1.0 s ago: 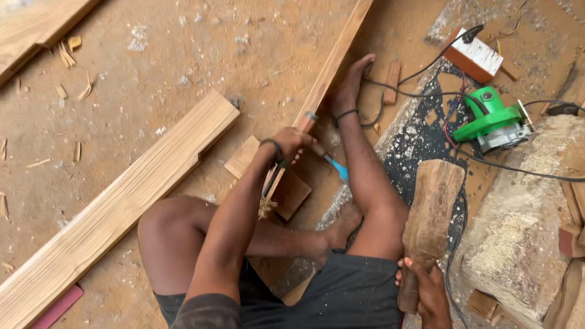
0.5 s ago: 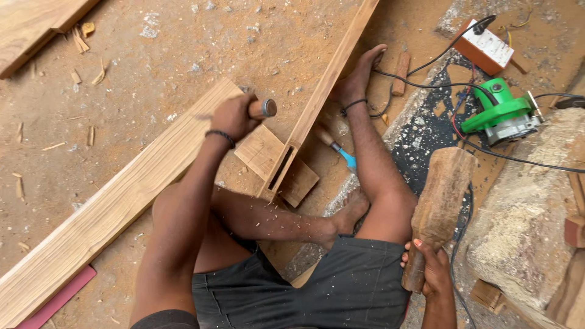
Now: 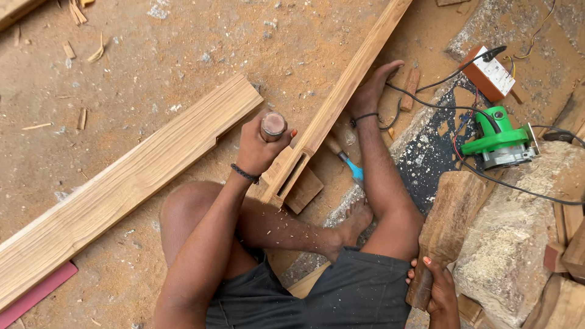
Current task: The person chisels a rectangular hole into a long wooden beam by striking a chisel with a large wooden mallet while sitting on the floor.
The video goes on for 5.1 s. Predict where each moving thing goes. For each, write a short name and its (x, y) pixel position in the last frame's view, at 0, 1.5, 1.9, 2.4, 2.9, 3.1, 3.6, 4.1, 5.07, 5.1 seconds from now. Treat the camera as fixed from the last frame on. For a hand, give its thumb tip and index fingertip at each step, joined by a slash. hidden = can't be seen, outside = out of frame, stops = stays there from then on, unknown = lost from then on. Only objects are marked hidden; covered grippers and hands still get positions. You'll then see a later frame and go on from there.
large wooden mallet: (448, 228) (457, 252) (553, 268) (551, 163) (396, 90) (377, 101) (468, 78) (493, 84) (383, 131) (397, 126)
wooden-handled chisel with metal ring: (270, 134) (288, 120) (279, 126) (316, 127) (312, 133) (324, 128) (321, 137) (328, 134) (324, 153) (326, 153)
left hand: (293, 132)/(281, 129) (311, 113)/(302, 118) (293, 108)/(287, 113) (335, 127)/(324, 118) (330, 140)/(320, 129) (333, 140)/(326, 128) (334, 156)/(328, 141) (332, 156)/(331, 136) (330, 168)/(332, 150) (330, 167)/(331, 149)
right hand: (368, 101)/(397, 96) (346, 67)/(393, 56) (342, 66)/(389, 54) (482, 173)/(499, 167) (411, 172)/(468, 138) (402, 176)/(452, 131) (412, 168)/(479, 137) (424, 170)/(491, 148) (391, 202)/(435, 172) (392, 200)/(440, 174)

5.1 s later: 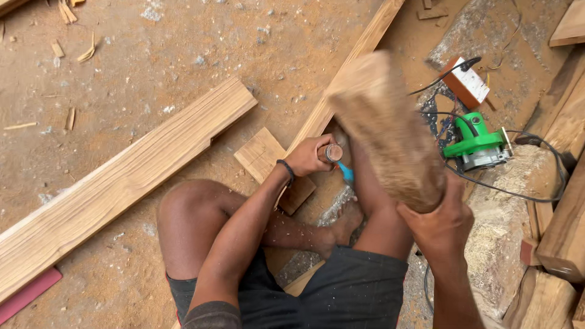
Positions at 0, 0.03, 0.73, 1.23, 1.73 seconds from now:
large wooden mallet: (388, 133) (402, 128) (352, 165) (422, 281) (395, 277)
wooden-handled chisel with metal ring: (327, 154) (329, 155) (297, 170) (310, 131) (308, 107)
left hand: (333, 169)/(335, 152) (333, 168)/(335, 150) (314, 177)/(310, 164) (328, 133)/(315, 119) (326, 125)/(325, 114)
right hand: (395, 200)/(438, 171) (396, 197)/(442, 172) (381, 219)/(401, 192) (351, 84)/(392, 68) (347, 98)/(378, 77)

